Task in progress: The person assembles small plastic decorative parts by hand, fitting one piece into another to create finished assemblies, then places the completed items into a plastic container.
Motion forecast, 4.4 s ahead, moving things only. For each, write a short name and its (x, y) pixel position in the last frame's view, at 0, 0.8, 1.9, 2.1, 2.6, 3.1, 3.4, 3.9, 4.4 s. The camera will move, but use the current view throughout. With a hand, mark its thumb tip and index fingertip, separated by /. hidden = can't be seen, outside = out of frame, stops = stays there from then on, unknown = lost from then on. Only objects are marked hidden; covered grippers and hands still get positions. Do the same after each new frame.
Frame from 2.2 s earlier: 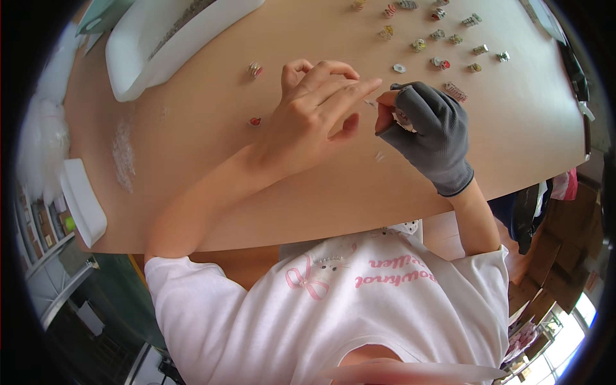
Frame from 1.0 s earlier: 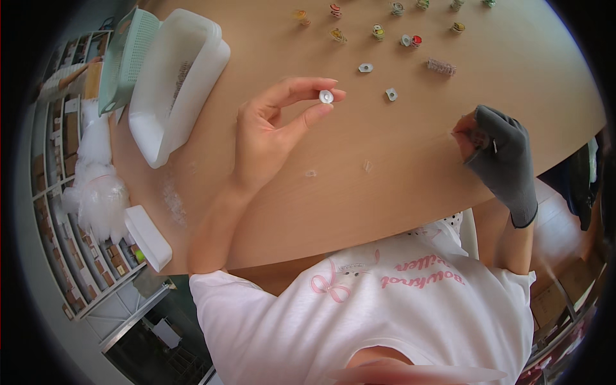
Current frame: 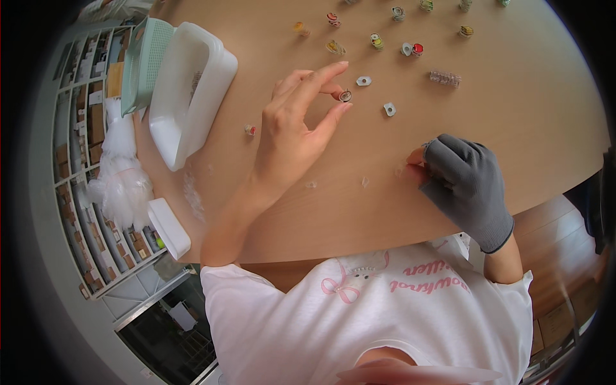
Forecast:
round dark-patterned charm: (345, 96) (392, 12) (396, 8) stops
yellow-brown charm: (364, 82) (364, 82) (364, 82) (364, 82) (314, 50) (464, 32) stops
square green charm: (389, 110) (389, 110) (389, 110) (389, 110) (389, 110) (389, 110) (389, 110) (379, 115) (365, 104)
left hand: (338, 105)/(346, 79) (385, 22)/(386, 6) (354, 82)/(355, 73) (355, 98)/(356, 85) (317, 65)/(312, 54) (445, 30)/(444, 19) (455, 38)/(450, 17) (377, 127)/(377, 112) (362, 110)/(360, 98)
right hand: (420, 177)/(424, 166) (412, 192)/(401, 168) (421, 192)/(404, 156) (422, 193)/(405, 159) (423, 190)/(410, 160) (408, 188)/(402, 171) (413, 191)/(401, 171) (419, 196)/(400, 167) (419, 195)/(403, 161)

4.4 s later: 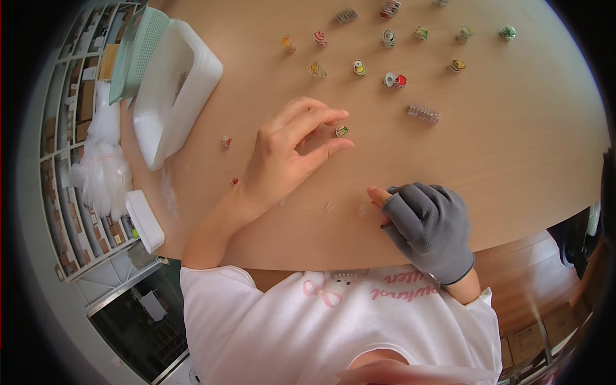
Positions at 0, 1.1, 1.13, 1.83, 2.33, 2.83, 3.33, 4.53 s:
square green charm: (342, 131) (424, 33) (421, 36) (421, 36) (421, 36) (421, 36) hidden hidden
red-and-white striped charm: (390, 79) (390, 79) (390, 79) (383, 91) (365, 144) (396, 183) (326, 34) hidden
pale yellow-green charm: (258, 174) (258, 174) (258, 174) (258, 174) (258, 174) (258, 174) hidden (264, 161)
left hand: (339, 134)/(339, 122) (420, 41)/(423, 23) (418, 41)/(424, 19) (374, 100)/(375, 89) (353, 144)/(363, 146) (388, 183)/(406, 189) (276, 128)/(286, 116) (274, 147)/(277, 139)
right hand: (385, 222)/(373, 189) (384, 219)/(371, 194) (384, 219)/(370, 194) (385, 223)/(373, 193) (388, 217)/(373, 185) (399, 198)/(398, 170) (350, 35)/(350, 28) (404, 186)/(383, 167)

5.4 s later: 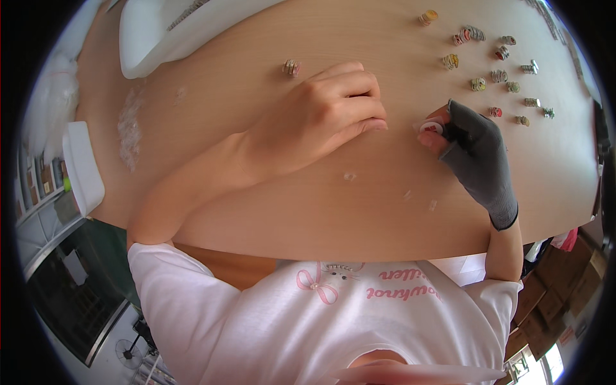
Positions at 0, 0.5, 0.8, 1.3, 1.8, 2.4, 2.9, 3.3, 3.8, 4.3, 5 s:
small glue bottle: (432, 128) (419, 130) (408, 137) (404, 133) (406, 133) (404, 137) (406, 134) (406, 136) (401, 128) (403, 129) (406, 129)
pale yellow-green charm: (366, 121) (382, 123) (385, 128) (388, 129) (387, 130) (388, 132) (386, 129) (387, 131) (389, 126) (382, 97) (388, 105)
left hand: (371, 128)/(385, 118) (359, 133)/(384, 110) (369, 135)/(383, 122) (372, 138)/(384, 124) (372, 136)/(383, 124) (369, 144)/(382, 127) (372, 138)/(378, 125) (372, 139)/(380, 124) (369, 132)/(374, 120) (365, 100)/(371, 91) (373, 110)/(390, 95)
right hand: (425, 138)/(434, 134) (422, 134)/(427, 131) (415, 135)/(421, 140) (408, 129)/(415, 136) (416, 137)/(418, 141) (405, 134)/(417, 149) (411, 130)/(417, 144) (406, 132)/(414, 149) (412, 122)/(418, 136) (407, 123)/(406, 98) (384, 121)/(396, 112)

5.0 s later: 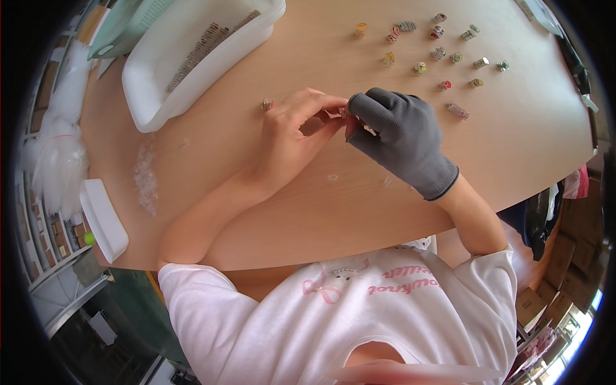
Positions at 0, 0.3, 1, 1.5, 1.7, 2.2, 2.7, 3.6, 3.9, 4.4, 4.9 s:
small glue bottle: (370, 128) (370, 112) (378, 112) (394, 111) hidden hidden hidden hidden hidden hidden hidden
pale yellow-green charm: (343, 113) (341, 119) (347, 125) (345, 116) (349, 124) (426, 79) (471, 56) hidden hidden hidden hidden
red patterned charm: hidden hidden hidden hidden hidden hidden (283, 165) (283, 165) (283, 165) (326, 149) (357, 149)
left hand: (339, 122)/(347, 105) (337, 126)/(344, 112) (339, 134)/(347, 132) (334, 121)/(349, 98) (336, 132)/(351, 106) (324, 137)/(334, 119) (243, 123)/(243, 95) (277, 106)/(277, 94) (281, 105)/(281, 89) (328, 174)/(333, 154) (340, 146)/(356, 158)
right hand: (351, 128)/(356, 117) (353, 128)/(360, 119) (363, 134)/(367, 138) (373, 124)/(381, 115) (369, 127)/(376, 115) (357, 151)/(365, 146) (480, 62)/(477, 56) (406, 167)/(387, 157) (323, 171)/(315, 155) (342, 160)/(337, 136) (367, 163)/(367, 144)

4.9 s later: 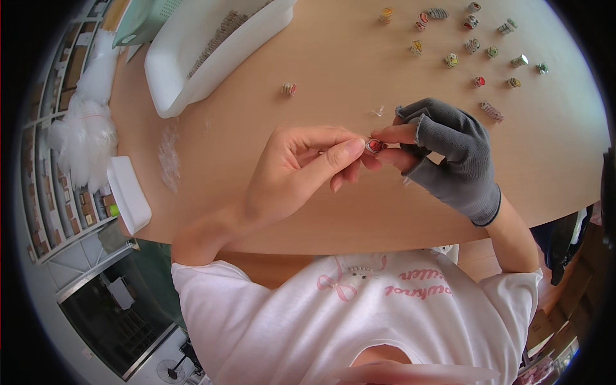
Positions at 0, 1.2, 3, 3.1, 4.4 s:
red patterned charm: (374, 145) (388, 134) (383, 112) (383, 111) (383, 134)
left hand: (355, 141)/(375, 154) (380, 142)/(387, 126) (376, 120)/(380, 106) (376, 121)/(381, 106) (372, 134)/(369, 117)
right hand: (384, 161)/(385, 141) (419, 137)/(424, 137) (406, 130)/(398, 107) (404, 131)/(398, 110) (409, 149)/(413, 132)

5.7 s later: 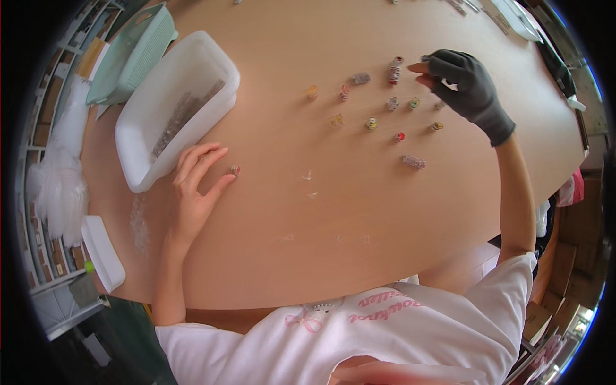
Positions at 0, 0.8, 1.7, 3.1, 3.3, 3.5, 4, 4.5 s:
small glue bottle: hidden (342, 174) hidden (374, 194) (384, 196) (373, 203) (360, 212) (355, 220)
small stack of colorful charms: (235, 170) (229, 168) (250, 219) hidden hidden hidden hidden hidden
left hand: (230, 174)/(226, 151) (246, 167)/(240, 162) (265, 194)/(268, 185) (305, 186)/(310, 171) (332, 221)/(341, 206) (338, 220)/(339, 208) (335, 218)/(331, 210) (335, 222)/(331, 215)
right hand: (424, 81)/(419, 72) (344, 186)/(331, 168) (265, 166)/(260, 157) (369, 203)/(367, 192) (392, 205)/(380, 189) (378, 209)/(375, 201) (361, 208)/(377, 220) (363, 217)/(366, 220)

